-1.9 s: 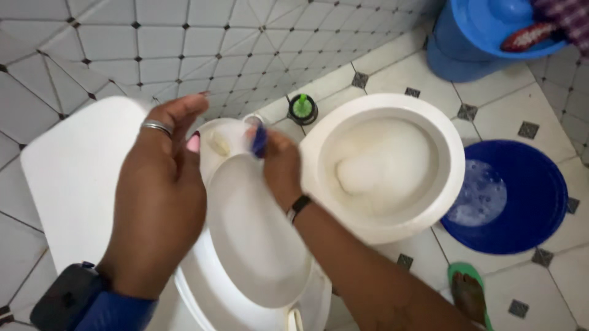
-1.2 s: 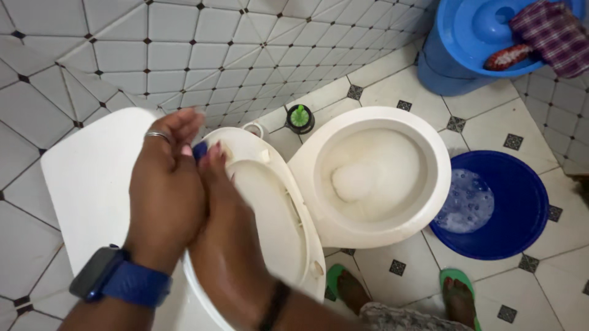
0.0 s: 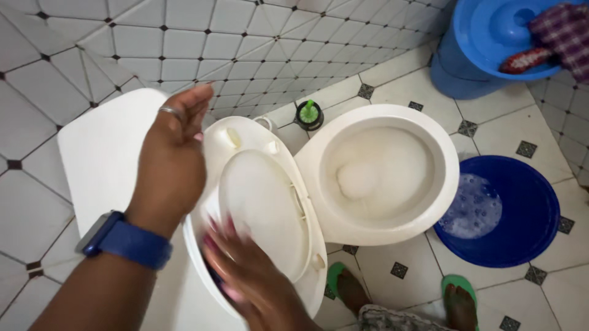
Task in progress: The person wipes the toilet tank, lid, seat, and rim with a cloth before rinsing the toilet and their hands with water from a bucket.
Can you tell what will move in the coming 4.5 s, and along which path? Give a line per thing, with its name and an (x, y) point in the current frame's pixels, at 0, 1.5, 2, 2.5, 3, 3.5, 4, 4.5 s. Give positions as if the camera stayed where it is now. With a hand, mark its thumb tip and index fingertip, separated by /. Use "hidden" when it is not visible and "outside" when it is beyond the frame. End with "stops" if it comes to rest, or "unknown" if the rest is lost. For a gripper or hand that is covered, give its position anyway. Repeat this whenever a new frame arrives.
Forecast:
small dark blue cloth: (215, 274) (483, 221) (482, 219) (480, 216) (398, 220) (259, 298) (341, 250) (502, 221)
white toilet seat: (258, 216) (383, 174) (383, 174) (349, 170) (294, 185) (192, 207) (235, 199) (235, 199)
left hand: (194, 146)/(206, 91) (444, 200)/(439, 198) (523, 214)/(527, 203) (465, 198)/(443, 171) (421, 218)/(381, 202) (283, 256)/(259, 256) (344, 244)/(331, 239) (461, 208)/(459, 205)
right hand: (207, 282)/(201, 241) (488, 206)/(484, 210) (489, 205)/(474, 200) (484, 196)/(475, 197) (412, 225)/(387, 204) (280, 320)/(271, 302) (354, 257)/(335, 239) (501, 219)/(499, 206)

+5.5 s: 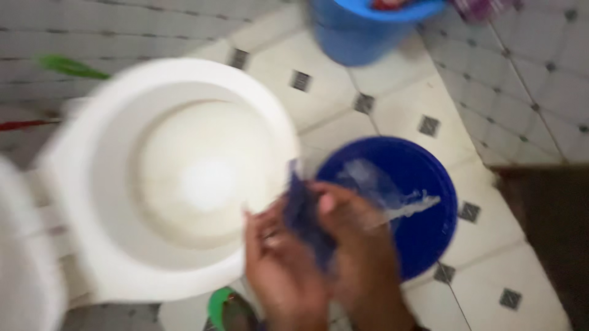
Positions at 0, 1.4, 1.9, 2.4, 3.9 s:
left hand: (250, 217)/(277, 201) (124, 225)/(87, 191) (116, 155)/(87, 125) (144, 127)/(109, 94) (149, 128)/(110, 105)
right hand: (328, 198)/(312, 189) (95, 137)/(92, 75) (139, 120)/(101, 91) (151, 82)/(156, 52) (223, 101)/(223, 74)

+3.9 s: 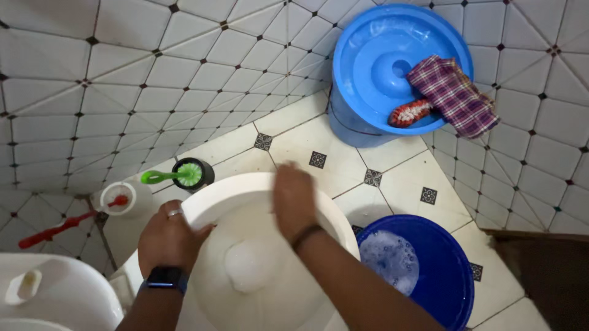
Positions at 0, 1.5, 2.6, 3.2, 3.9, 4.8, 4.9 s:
small dark blue cloth: hidden hidden (332, 267) (328, 285) (340, 298) hidden hidden
left hand: (211, 227)/(179, 208) (217, 232)/(177, 208) (240, 321)/(193, 300) outside/(309, 311) outside/(300, 319) outside outside
right hand: (277, 201)/(281, 181) (321, 221)/(335, 209) (329, 262)/(357, 255) (324, 282)/(352, 277) (341, 279)/(342, 282) outside outside

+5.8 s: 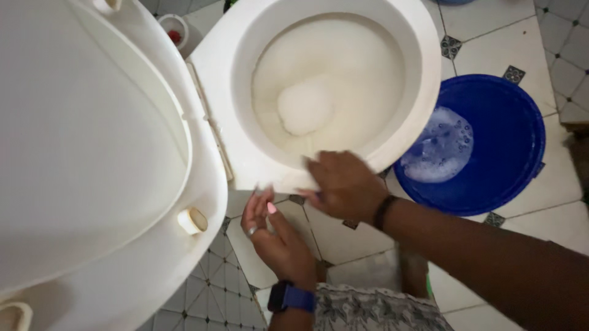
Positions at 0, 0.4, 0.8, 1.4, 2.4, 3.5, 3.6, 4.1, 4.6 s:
small dark blue cloth: hidden (230, 146) (243, 162) (235, 156) (237, 161) hidden hidden (228, 145) (224, 131)
left hand: (270, 206)/(256, 194) (248, 198)/(246, 191) (242, 184)/(264, 175) (240, 188)/(245, 179) (233, 190)/(241, 174) (265, 172)/(225, 130) (262, 164)/(234, 144) (216, 155)/(214, 133) (206, 160)/(202, 128)
right hand: (301, 195)/(308, 162) (240, 126)/(267, 129) (245, 157)/(258, 125) (239, 188)/(235, 160) (239, 208)/(233, 164) (209, 202)/(211, 163) (217, 201)/(218, 171) (222, 191)/(220, 170) (223, 180)/(220, 136)

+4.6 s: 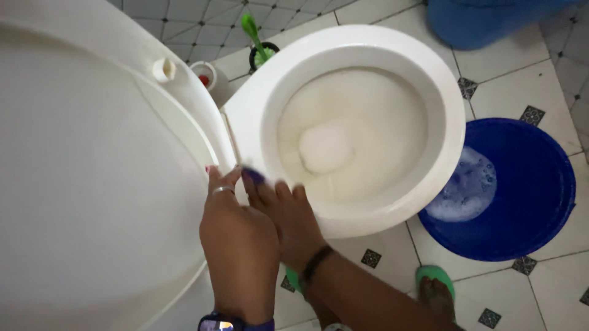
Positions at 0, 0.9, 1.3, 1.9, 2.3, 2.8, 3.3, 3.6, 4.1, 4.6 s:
small dark blue cloth: (253, 176) (240, 132) (242, 123) hidden hidden hidden hidden hidden hidden hidden
left hand: (241, 211)/(237, 178) (235, 186)/(216, 151) (231, 174)/(215, 148) (286, 177)/(257, 154) (275, 176)/(256, 149) (270, 170)/(257, 148) (270, 166)/(256, 147) (269, 176)/(254, 158) (280, 171)/(262, 150) (358, 183)/(336, 158)
right hand: (251, 224)/(249, 181) (242, 173)/(235, 139) (238, 168)/(234, 134) (262, 86)/(249, 63) (313, 60)/(336, 40) (368, 203)/(377, 194) (286, 182)/(280, 161) (269, 164)/(276, 149) (341, 238)/(347, 205) (393, 190)/(394, 190)

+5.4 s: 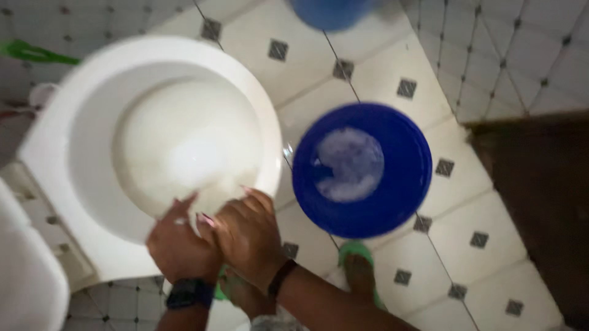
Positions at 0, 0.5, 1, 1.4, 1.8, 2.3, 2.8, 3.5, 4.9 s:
small dark blue cloth: hidden (356, 164) (354, 139) (352, 140) (155, 173) (104, 231) (73, 110) hidden outside
left hand: (197, 215)/(193, 194) (349, 193)/(353, 179) (316, 153)/(319, 150) (320, 156)/(339, 145) (130, 215)/(139, 217) (74, 263)/(61, 240) (107, 235)/(81, 216) (122, 233)/(91, 208) (153, 229)/(147, 222)
right hand: (218, 225)/(222, 227) (368, 164)/(361, 157) (364, 136)/(358, 137) (378, 141)/(362, 134) (198, 163)/(162, 158) (111, 267)/(87, 239) (60, 167)/(40, 121) (253, 117)/(278, 89) (411, 204)/(415, 213)

